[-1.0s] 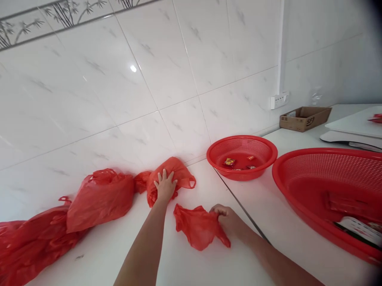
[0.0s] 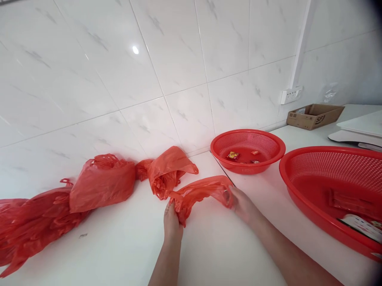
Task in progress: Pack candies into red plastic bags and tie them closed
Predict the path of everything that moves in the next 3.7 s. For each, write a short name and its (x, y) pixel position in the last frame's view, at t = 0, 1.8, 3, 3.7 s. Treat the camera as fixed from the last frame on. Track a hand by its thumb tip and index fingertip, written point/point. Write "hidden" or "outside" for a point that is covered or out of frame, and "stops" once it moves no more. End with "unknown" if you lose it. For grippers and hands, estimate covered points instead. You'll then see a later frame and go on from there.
red plastic bag: (200, 193) (200, 217) (200, 221) (189, 214)
right hand: (229, 187)/(226, 191) (209, 215)/(210, 218) (205, 229)/(196, 219) (230, 171)/(228, 161)

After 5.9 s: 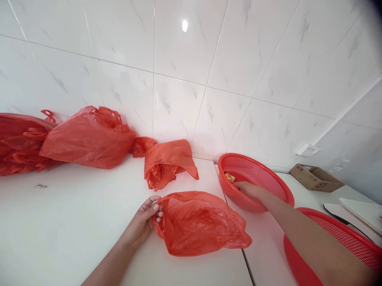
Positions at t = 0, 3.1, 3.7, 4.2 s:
red plastic bag: (200, 223) (197, 219) (197, 220) (189, 220)
left hand: (160, 206)/(159, 199) (156, 204)/(159, 192) stops

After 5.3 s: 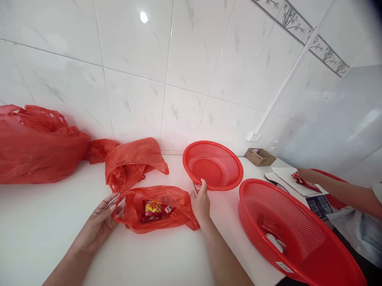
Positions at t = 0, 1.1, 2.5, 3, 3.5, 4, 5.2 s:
red plastic bag: (156, 209) (161, 209) (153, 198) (143, 210) (147, 217) (150, 215) (154, 221)
left hand: (120, 207)/(118, 194) (130, 192)/(126, 179) (130, 193)/(135, 184) (132, 200)/(136, 195) (146, 206)/(148, 199) (137, 203)/(146, 197) (147, 205)/(153, 198)
right hand: (195, 192)/(202, 180) (195, 206)/(195, 205) (183, 173)/(181, 173) (160, 188)/(154, 190) (149, 198)/(152, 206) (151, 198)/(148, 203) (162, 199)/(156, 194)

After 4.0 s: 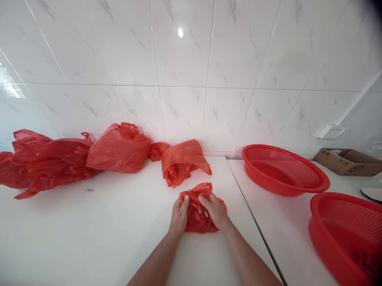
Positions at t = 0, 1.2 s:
left hand: (189, 196)/(195, 193) (197, 200)/(201, 194)
right hand: (200, 194)/(197, 199) (208, 197)/(203, 191)

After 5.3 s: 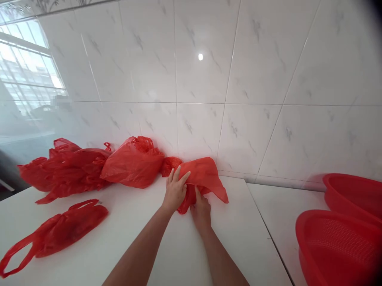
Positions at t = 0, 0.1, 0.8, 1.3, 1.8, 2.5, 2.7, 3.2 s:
red plastic bag: (190, 197) (192, 198) (208, 211) (239, 250) (220, 220) (218, 236) (218, 259) (228, 283)
left hand: (184, 185)/(189, 174) (190, 182)/(194, 173) (195, 181)/(192, 173) (212, 207)/(212, 192) (210, 235)/(213, 237) (177, 215)/(179, 215) (179, 226)/(172, 214) (205, 249)/(190, 213)
right hand: (193, 204)/(192, 191) (194, 204)/(189, 202) (218, 235)/(217, 239) (261, 274)/(255, 250) (264, 263)/(253, 246) unknown

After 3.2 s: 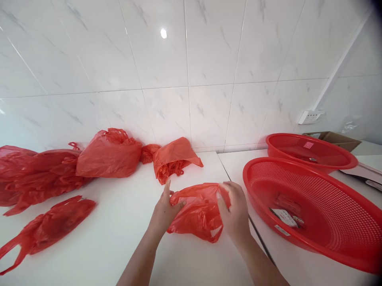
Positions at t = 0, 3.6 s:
red plastic bag: (198, 211) (198, 226)
bunch of red and white snack packets: (286, 212) (273, 194)
left hand: (183, 199)/(170, 181) (167, 193)/(173, 193)
right hand: (219, 195)/(218, 186) (260, 206)/(258, 193)

